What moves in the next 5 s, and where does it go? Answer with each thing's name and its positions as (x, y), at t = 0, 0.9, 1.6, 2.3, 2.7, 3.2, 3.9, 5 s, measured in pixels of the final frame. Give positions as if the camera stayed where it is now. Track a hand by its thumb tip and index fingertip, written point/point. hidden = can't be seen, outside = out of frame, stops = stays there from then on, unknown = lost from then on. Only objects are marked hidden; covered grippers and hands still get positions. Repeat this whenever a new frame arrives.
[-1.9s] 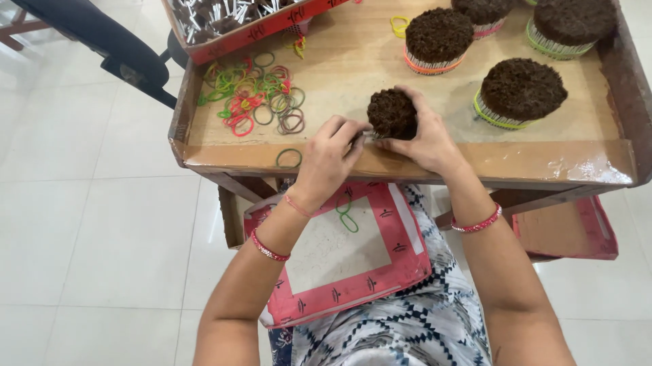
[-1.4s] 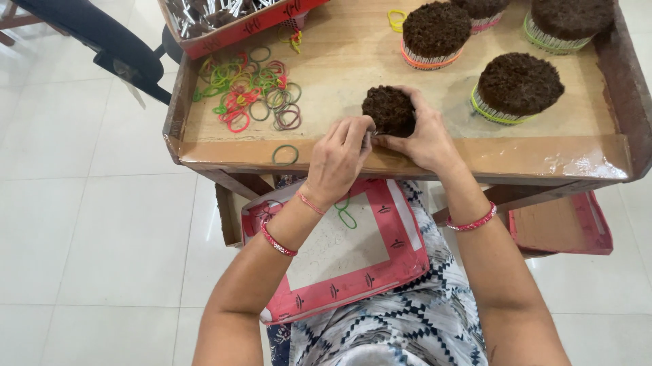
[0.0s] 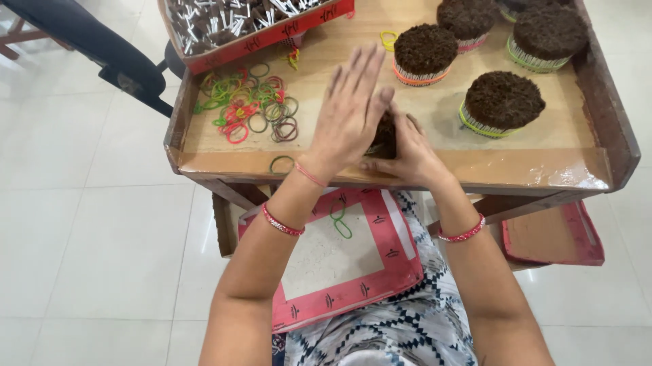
small bundle of brown brush heads with metal ferrules: (383, 137) (367, 115) (365, 121) (369, 113) (372, 98) (373, 113) stops
left hand: (387, 90)/(378, 48) (374, 145)/(375, 82) (363, 143)/(380, 101) (387, 131)/(373, 97) (379, 119)/(377, 78) (380, 119)/(365, 76) (254, 61)/(251, 52) (316, 201)/(326, 201)
right hand: (366, 167)/(393, 99) (415, 115)/(414, 94) (409, 125)/(406, 101) (412, 120)/(406, 96) (416, 122)/(415, 104) (417, 122)/(416, 106) (421, 114)/(423, 103) (424, 204)/(418, 188)

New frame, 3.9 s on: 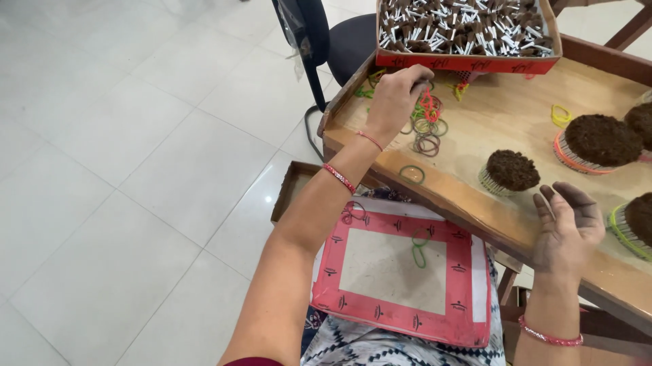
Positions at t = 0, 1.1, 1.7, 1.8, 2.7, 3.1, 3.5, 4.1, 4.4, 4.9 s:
small bundle of brown brush heads with metal ferrules: (508, 173) (508, 173) (502, 177) (506, 175) (535, 153) (519, 162) (521, 167) stops
red rubber band: hidden (489, 242) (492, 193) (495, 192) hidden hidden hidden hidden hidden hidden
red-orange rubber band: hidden hidden hidden hidden (412, 139) (413, 138) (414, 136) (500, 228) (498, 183) (498, 183)
left hand: (427, 81)/(429, 73) (428, 227)/(442, 232) (478, 156)/(492, 151) (483, 157)/(488, 150) (470, 153)/(473, 149) (443, 128)/(445, 123) (415, 142)/(422, 129) (458, 212)/(476, 217) (477, 142)/(511, 129) (486, 154)/(488, 146)
right hand: (559, 197)/(566, 187) (543, 284)/(542, 266) (517, 205)/(524, 177) (518, 205)/(526, 181) (496, 165)/(523, 142) (498, 165)/(526, 146) (484, 175)/(522, 142) (551, 249)/(550, 239) (540, 193)/(549, 153) (525, 198)/(544, 172)

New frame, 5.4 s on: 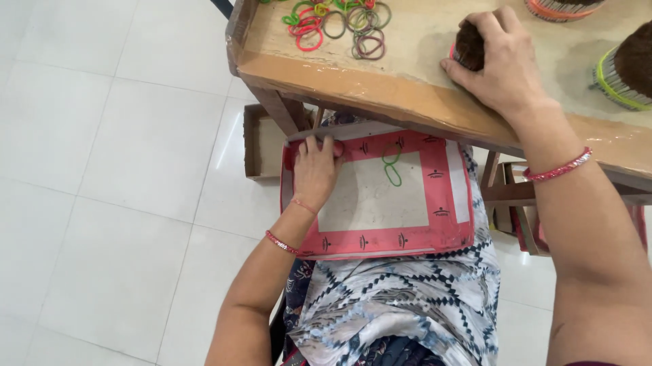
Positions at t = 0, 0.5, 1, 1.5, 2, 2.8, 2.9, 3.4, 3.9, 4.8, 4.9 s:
small bundle of brown brush heads with metal ferrules: (469, 47) (495, 37) (500, 30) (496, 33) (516, 23) (506, 80) (471, 126) (429, 188) (422, 191) (501, 23) (496, 22)
red-orange rubber band: (453, 53) (476, 43) (479, 38) (478, 39) (496, 21) (515, 98) (497, 127) (454, 190) (446, 198) (472, 137) (475, 129)
twisted green rubber band: (391, 169) (391, 146) (390, 118) hidden hidden hidden hidden hidden hidden hidden hidden
dark green rubber band: (339, 85) (339, 85) (339, 85) (339, 85) (346, 161) hidden hidden hidden hidden hidden hidden
left hand: (341, 156)/(330, 140) (407, 175)/(411, 147) (387, 107)/(390, 99) (345, 40)/(353, 27) (345, 175)/(347, 162) (434, 118)/(431, 49) (458, 184)/(454, 86) (428, 224)/(432, 138) (421, 225)/(424, 140) (350, 72)/(353, 45) (346, 22)/(348, 5)
right hand: (452, 62)/(475, 29) (474, 57)/(499, 24) (480, 47)/(507, 17) (475, 48)/(500, 16) (490, 48)/(510, 26) (535, 50)/(502, 40) (528, 89)/(467, 82) (458, 154)/(415, 157) (452, 163)/(412, 158) (473, 38)/(514, 1) (473, 36)/(509, 5)

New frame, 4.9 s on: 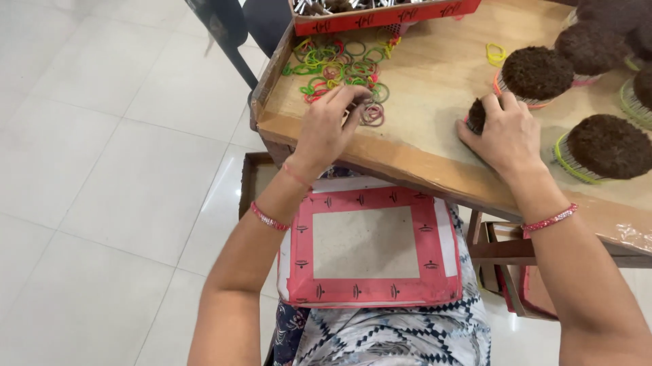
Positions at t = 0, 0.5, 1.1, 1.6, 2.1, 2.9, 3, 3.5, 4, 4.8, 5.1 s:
small bundle of brown brush heads with metal ferrules: (478, 117) (461, 152) (425, 227) (419, 242) (437, 242) (471, 249) (459, 255) (444, 264) (439, 261) (482, 118) (482, 116)
red-orange rubber band: (465, 197) (479, 164) (420, 205) (421, 245) (447, 260) (462, 274) (453, 283) (435, 259) (432, 258) hidden hidden
green rubber band: hidden (377, 62) (379, 195) (433, 237) (423, 257) (390, 249) (394, 246) (422, 254) (427, 258) hidden hidden
left hand: (363, 106)/(367, 95) (388, 69)/(385, 51) (347, 192)/(355, 193) (426, 284)/(441, 224) (429, 284)/(434, 271) (361, 238)/(366, 205) (387, 233)/(382, 192) (431, 288)/(425, 223) (403, 247)/(408, 226) (376, 190)/(375, 185) (337, 82)/(346, 73)
right hand: (460, 125)/(487, 106) (484, 129)/(449, 126) (452, 206)/(409, 202) (444, 237)/(430, 219) (474, 231)/(432, 226) (511, 246)/(466, 220) (502, 256)/(458, 225) (420, 298)/(447, 242) (418, 287)/(438, 239) (460, 130)/(491, 101) (463, 124)/(484, 97)

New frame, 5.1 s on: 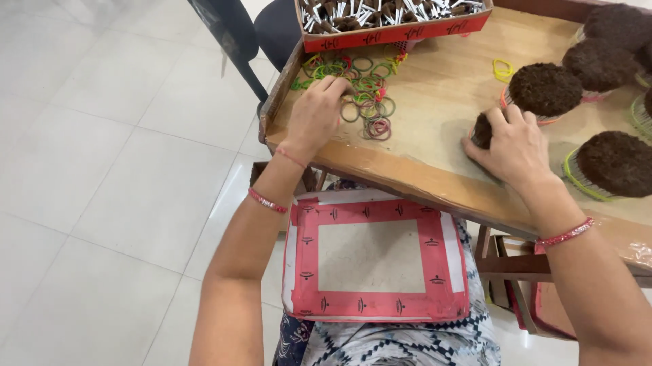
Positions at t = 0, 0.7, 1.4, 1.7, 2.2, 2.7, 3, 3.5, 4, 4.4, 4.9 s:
small bundle of brown brush heads with metal ferrules: (484, 132) (426, 241) (425, 284) (419, 286) (445, 291) (433, 258) (428, 263) (444, 261) (499, 249) (464, 273) (455, 283)
red-orange rubber band: hidden (431, 227) (426, 273) (417, 278) (441, 273) (450, 264) (441, 269) (453, 282) (492, 272) (457, 302) (451, 281)
green rubber band: hidden (426, 229) (421, 276) (413, 281) (444, 276) (446, 259) hidden hidden hidden hidden (444, 279)
yellow rubber band: (344, 94) (404, 209) (399, 249) (403, 247) (396, 253) (408, 264) (443, 263) (428, 275) (437, 283) (399, 252) (428, 278)
left hand: (340, 99)/(349, 91) (399, 203)/(406, 190) (402, 246)/(411, 231) (400, 248)/(410, 233) (378, 245)/(387, 245) (414, 288)/(411, 229) (433, 297)/(439, 235) (432, 303)/(437, 290) (379, 325)/(376, 323) (397, 253)/(394, 208) (437, 310)/(427, 235)
right hand: (465, 141)/(486, 114) (446, 236)/(412, 207) (443, 282)/(409, 247) (434, 288)/(404, 248) (479, 279)/(418, 255) (474, 257)/(437, 235) (452, 262)/(436, 240) (485, 261)/(437, 248) (546, 252)/(507, 226) (506, 280)/(463, 239) (446, 328)/(468, 253)

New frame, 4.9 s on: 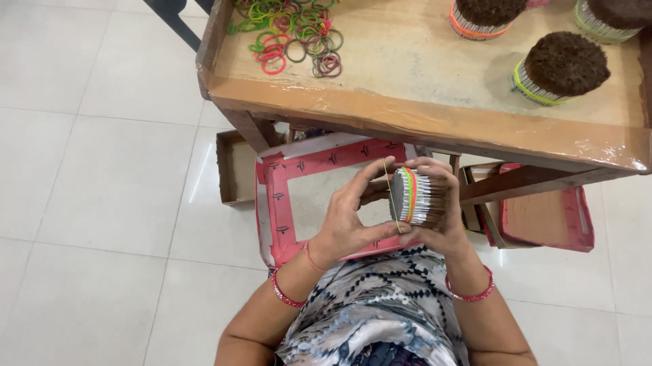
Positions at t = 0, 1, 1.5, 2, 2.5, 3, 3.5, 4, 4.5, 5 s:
small bundle of brown brush heads with metal ferrules: (418, 197) (459, 67) (449, 57) (465, 52) (457, 63) (460, 61) (473, 58) (481, 18) outside outside
pink and white cardboard tray: (341, 200) (341, 200) (345, 191) (291, 161) outside outside stops
red-orange rubber band: (414, 196) (440, 69) hidden hidden hidden hidden hidden hidden hidden hidden
yellow rubber band: (392, 198) (435, 68) hidden hidden hidden hidden hidden hidden hidden hidden
left hand: (404, 227)/(387, 156) (359, 186)/(355, 182) (274, 201)/(249, 177) (166, 179)/(160, 151) outside outside (394, 102)/(403, 56) (379, 72)/(389, 40) (446, 24)/outside (444, 25)/outside
right hand: (414, 241)/(428, 165) (432, 86)/(456, 29) (426, 74)/(449, 40) (440, 62)/(469, 29) (430, 83)/(473, 16) (437, 83)/(477, 37) (450, 86)/(498, 24) (456, 47)/outside (513, 89)/(567, 60) (632, 309)/(641, 306)

